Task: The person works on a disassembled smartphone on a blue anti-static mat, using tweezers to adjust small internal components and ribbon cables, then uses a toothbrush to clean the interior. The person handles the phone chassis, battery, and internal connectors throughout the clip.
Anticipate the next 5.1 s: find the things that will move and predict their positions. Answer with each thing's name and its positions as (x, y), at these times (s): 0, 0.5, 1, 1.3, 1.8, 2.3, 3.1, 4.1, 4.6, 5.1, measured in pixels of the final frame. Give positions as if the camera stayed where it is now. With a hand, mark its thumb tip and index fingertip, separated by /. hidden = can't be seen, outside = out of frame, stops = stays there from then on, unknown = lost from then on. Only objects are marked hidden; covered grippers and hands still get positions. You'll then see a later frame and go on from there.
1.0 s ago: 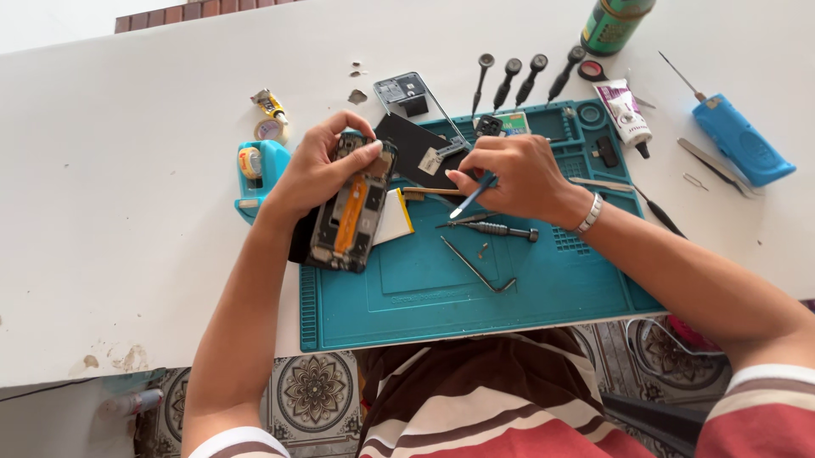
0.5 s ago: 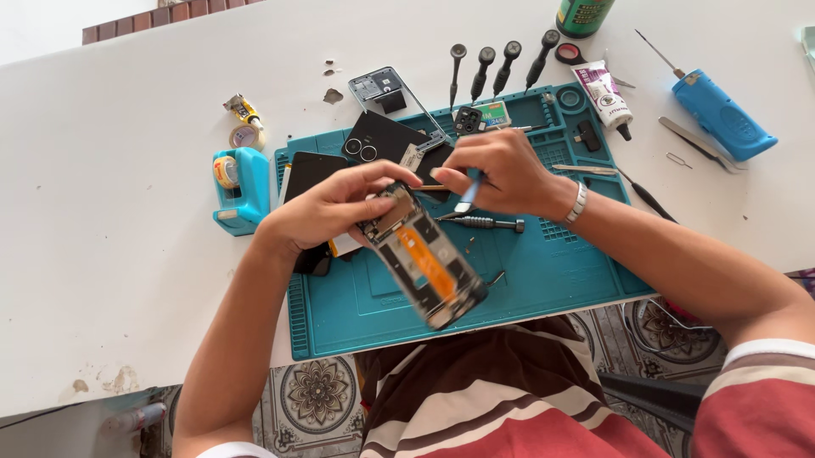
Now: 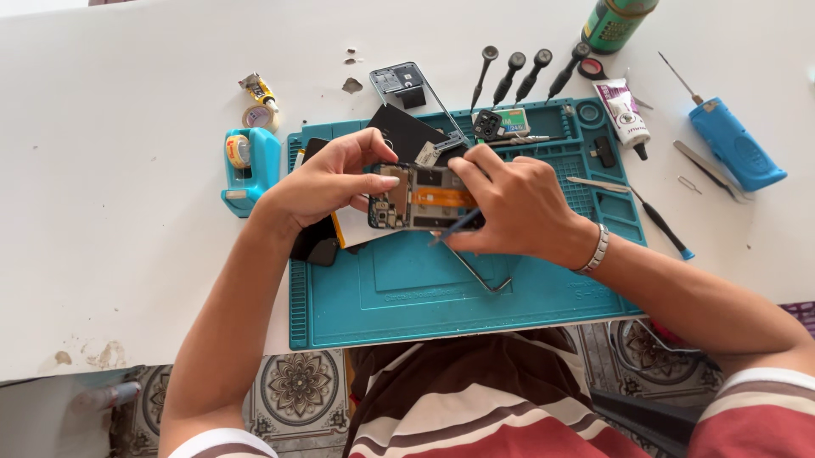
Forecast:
phone chassis with orange ribbon cable: (427, 198) (403, 288) (413, 284) stops
blue pry tool: (457, 225) (424, 308) (474, 257) (487, 269) (491, 222) (452, 273) (456, 283) (462, 288) stops
left hand: (392, 172)/(392, 164) (379, 142)/(371, 149) (403, 168)/(394, 166) (415, 168)/(404, 166) (425, 178)/(417, 176) (434, 201)/(423, 204) (436, 202)/(421, 208) (431, 292)/(404, 259) (428, 286)/(404, 258) (427, 285)/(402, 258)
right hand: (435, 242)/(458, 162) (412, 333)/(413, 250) (472, 299)/(473, 238) (495, 290)/(501, 258) (506, 234)/(511, 221) (461, 302)/(444, 231) (455, 300)/(427, 235) (468, 299)/(447, 243) (468, 299)/(453, 249) (466, 299)/(446, 251)

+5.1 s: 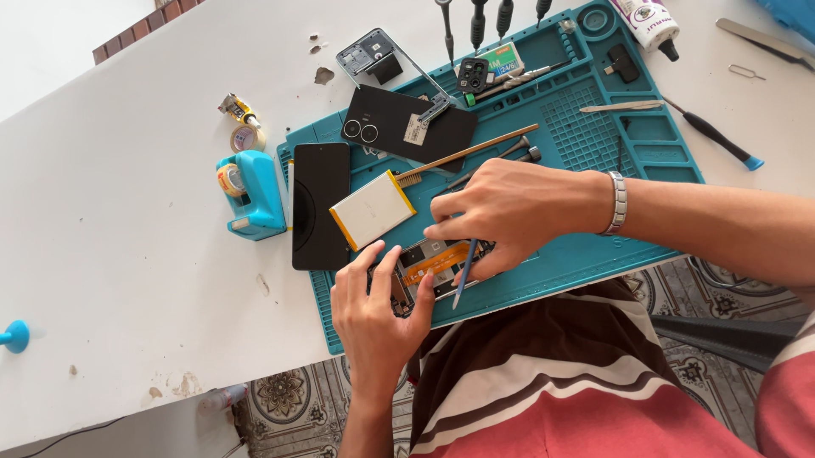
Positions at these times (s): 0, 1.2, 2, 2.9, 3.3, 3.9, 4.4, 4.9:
blue pry tool: (465, 272) (462, 269) (461, 270) (483, 237) (478, 210) (474, 207) (452, 219) (453, 213)
left hand: (427, 275)/(396, 252) (436, 279)/(413, 247) (446, 288)/(425, 247) (456, 300)/(423, 248) stops
right hand: (471, 282)/(440, 234) (470, 276)/(447, 232) (465, 291)/(453, 238) (483, 278)/(499, 225) (462, 180)/(505, 168) (464, 175)/(499, 162) (441, 191)/(484, 183) (444, 187)/(484, 177)

